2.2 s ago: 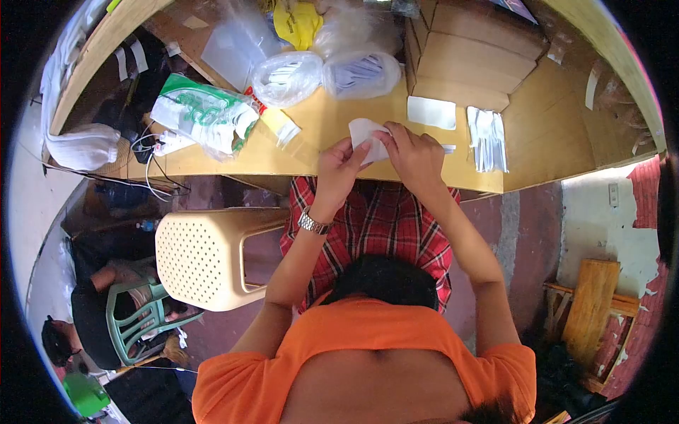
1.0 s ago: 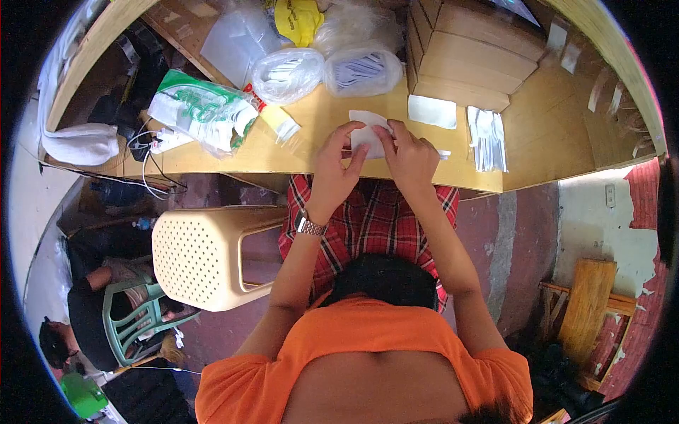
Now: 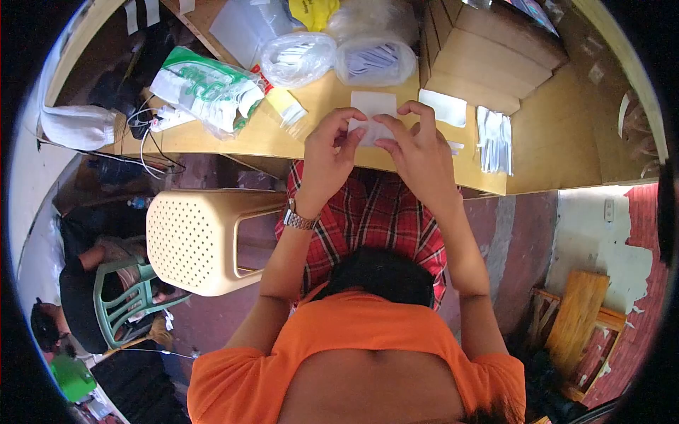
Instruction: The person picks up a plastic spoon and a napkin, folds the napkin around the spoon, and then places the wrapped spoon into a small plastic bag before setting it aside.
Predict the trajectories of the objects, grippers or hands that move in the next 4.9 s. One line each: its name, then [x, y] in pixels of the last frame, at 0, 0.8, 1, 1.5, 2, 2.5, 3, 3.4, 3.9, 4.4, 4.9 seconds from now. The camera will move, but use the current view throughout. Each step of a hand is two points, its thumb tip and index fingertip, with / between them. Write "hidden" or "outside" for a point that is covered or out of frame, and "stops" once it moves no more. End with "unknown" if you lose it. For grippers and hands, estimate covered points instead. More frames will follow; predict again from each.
white paper napkin: [373, 114] [373, 134] [373, 136] [370, 135] [378, 134] [398, 157] [394, 152] [375, 142] [366, 139] [367, 140] [376, 148]
white plastic spoon and cutlery set: [453, 147] [454, 147] [450, 149] [446, 152] [437, 167] [425, 185] [409, 209] [392, 198] [387, 173] [388, 174] [396, 189]
left hand: [362, 131]/[363, 117] [366, 143]/[363, 126] [365, 141]/[361, 121] [364, 140]/[362, 129] [355, 120]/[339, 102] [394, 167]/[401, 129] [390, 147]/[397, 125] [368, 133]/[381, 128] [374, 144]/[371, 123] [379, 151]/[363, 115] [384, 165]/[387, 143]
right hand: [384, 145]/[383, 120] [385, 145]/[394, 129] [384, 145]/[392, 131] [380, 141]/[387, 133] [384, 143]/[385, 142] [393, 171]/[400, 152] [409, 160]/[407, 124] [377, 158]/[370, 152] [386, 177]/[376, 185] [385, 183]/[379, 189] [383, 201]/[383, 197]

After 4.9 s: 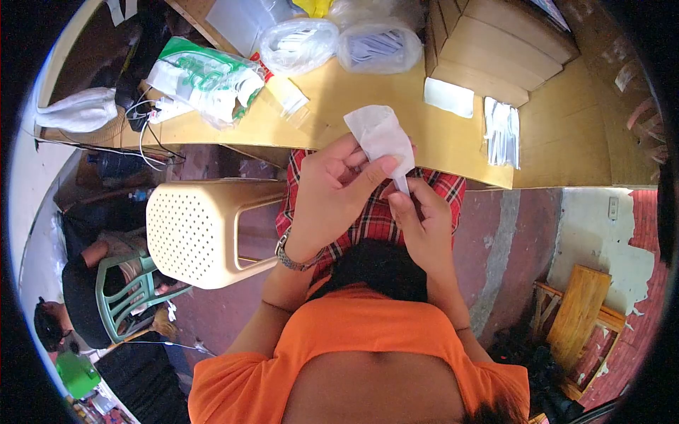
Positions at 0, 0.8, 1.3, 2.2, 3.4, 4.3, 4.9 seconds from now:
white paper napkin: [381, 139] [425, 203] [406, 183] [413, 164] [516, 161] [439, 177] [432, 183]
white plastic spoon and cutlery set: [402, 183] [400, 212] [398, 232] [399, 216] [471, 206] [446, 220] [423, 234]
small clear plastic bag: [306, 121] [306, 121] [306, 121] [306, 121] [309, 120] [380, 168] [389, 167]
left hand: [390, 159]/[393, 135] [397, 212]/[383, 117] [405, 205]/[356, 117] [401, 187]/[367, 124] [318, 138]/[312, 120] [369, 161]/[369, 135] [382, 169]/[371, 123]
right hand: [388, 195]/[388, 191] [402, 222]/[416, 164] [419, 179]/[425, 147] [408, 173]/[396, 157] [523, 160]/[507, 151] [439, 171]/[421, 157] [430, 181]/[414, 164]

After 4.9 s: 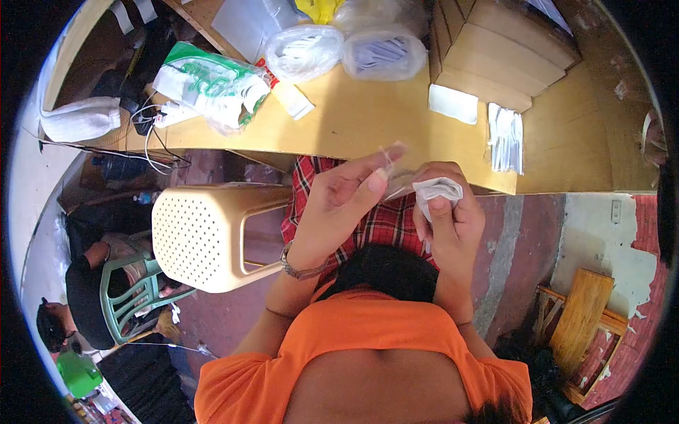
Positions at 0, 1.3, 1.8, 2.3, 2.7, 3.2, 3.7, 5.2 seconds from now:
white paper napkin: [437, 194] [440, 188] [437, 171] [416, 172] [415, 175] [411, 175] [397, 177] [400, 170]
white plastic spoon and cutlery set: [428, 243] hidden hidden hidden hidden hidden hidden [435, 138]
small clear plastic bag: [396, 180] [381, 172] [338, 168] [390, 175] [392, 174] hidden hidden [386, 206]
left hand: [389, 180]/[378, 133] [377, 179]/[356, 122] [385, 184]/[385, 121] [387, 184]/[386, 125] [388, 182]/[397, 152] [390, 185]/[403, 164] [388, 190]/[393, 166] [402, 180]/[403, 166]
right hand: [435, 192]/[419, 175] [438, 189]/[437, 174] [439, 176]/[441, 163] [421, 182]/[427, 165] [422, 187]/[422, 168] [430, 189]/[432, 171] [428, 189]/[424, 174] [455, 115]/[462, 84]

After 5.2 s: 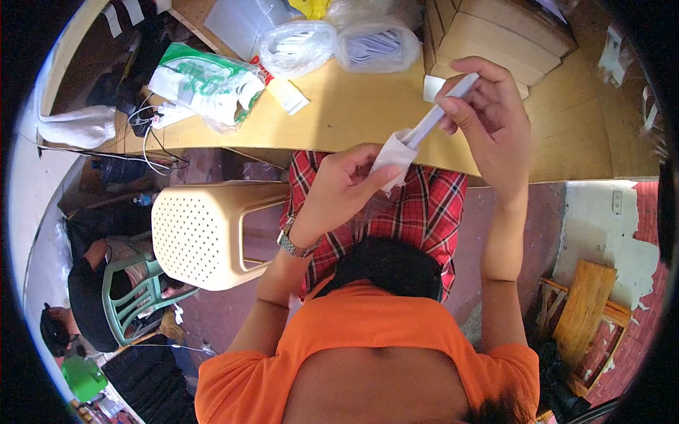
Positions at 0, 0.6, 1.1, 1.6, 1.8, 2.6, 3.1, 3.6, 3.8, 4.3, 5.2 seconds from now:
white paper napkin: [394, 159] [386, 167] [358, 143] [354, 130] [363, 134] [387, 145] [406, 157] [398, 145] [399, 143] [394, 143] [378, 130]
white plastic spoon and cutlery set: [426, 124] [409, 120] [342, 90] [334, 78] [348, 80] [405, 94] [427, 95] [413, 69] [420, 73] [410, 111] [380, 81]
small clear plastic bag: [380, 195] [384, 180] [361, 152] [357, 141] [363, 145] [387, 146] [407, 145] [399, 117] [402, 109] [401, 121] [386, 82]
left hand: [395, 169]/[397, 155] [392, 147]/[401, 135] [346, 110]/[365, 100] [336, 95]/[351, 81] [363, 109]/[357, 82] [398, 136]/[400, 122] [419, 138]/[432, 143] [413, 86]/[434, 108] [413, 72]/[434, 95] [426, 76]/[435, 66] [386, 131]/[392, 116]
right hand: [445, 99]/[451, 68] [409, 94]/[412, 64] [406, 126]/[413, 99] [369, 165]/[391, 127] [371, 159]/[394, 126] [426, 69]/[429, 25] [442, 63]/[445, 20] [424, 49]/[423, 13] [443, 53]/[434, 17] [437, 62]/[431, 49] [403, 58]/[403, 29]

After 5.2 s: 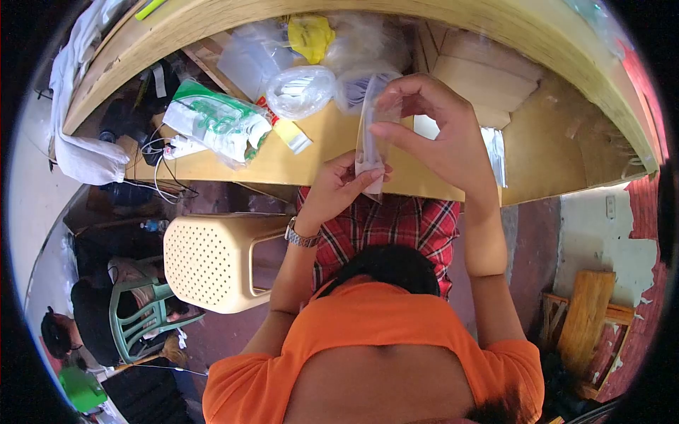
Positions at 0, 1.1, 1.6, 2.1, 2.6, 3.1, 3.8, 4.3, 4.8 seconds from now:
white paper napkin: [369, 175] [378, 186] [378, 183] [378, 178] [383, 168] [382, 171] [367, 195] [374, 203] [375, 216]
white plastic spoon and cutlery set: [370, 136] [385, 145] [400, 138] [399, 137] [406, 128] [396, 141] [374, 157] [377, 168] [378, 179]
small clear plastic bag: [375, 136] [387, 143] [403, 128] [404, 120] [409, 116] [399, 123] [376, 131] [381, 140] [379, 151]
left hand: [377, 173]/[382, 159] [389, 160]/[387, 140] [386, 185]/[389, 169] [380, 187]/[386, 173] [383, 188]/[384, 172] [381, 183]/[378, 165] [385, 165]/[389, 153] [388, 174]/[396, 163] [388, 187]/[395, 168]
right hand: [384, 123]/[385, 98] [401, 115]/[400, 101] [426, 75]/[422, 66] [432, 59]/[434, 39] [445, 59]/[445, 48] [412, 81]/[411, 71] [392, 113]/[392, 85] [402, 148]/[399, 137] [410, 151]/[409, 130]

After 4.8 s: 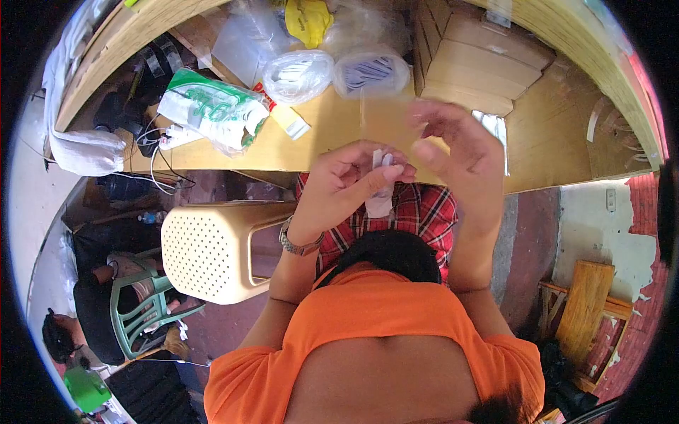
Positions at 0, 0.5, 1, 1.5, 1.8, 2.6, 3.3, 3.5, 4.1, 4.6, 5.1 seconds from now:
white paper napkin: [379, 204] [396, 162] [369, 185] [386, 180] [374, 176] [365, 183] [372, 130] [364, 115] [350, 95] [374, 101] [371, 105]
white plastic spoon and cutlery set: [382, 164] [393, 153] [386, 166] [397, 161] [390, 158] [397, 151] [382, 175] [372, 162] [370, 151] [380, 155] [378, 153]
small clear plastic bag: [383, 136] [395, 134] [398, 147] [399, 141] [393, 143] [393, 153] [376, 181] [370, 168] [367, 148] [378, 144] [375, 143]
left hand: [393, 173]/[400, 154] [381, 154]/[378, 136] [377, 147]/[376, 135] [376, 154]/[377, 131] [374, 153]/[379, 137] [375, 152]/[376, 139] [341, 168]/[346, 116] [363, 181]/[338, 99] [366, 169]/[323, 92] [375, 177]/[355, 108] [386, 185]/[352, 111]
right hand: [418, 135]/[416, 113] [418, 140]/[428, 113] [414, 164]/[418, 145] [424, 150]/[425, 131] [422, 148]/[420, 131] [386, 170]/[390, 143] [392, 218]/[390, 217] [387, 213]/[380, 214] [428, 178]/[437, 137] [378, 166]/[385, 119] [378, 165]/[382, 122]

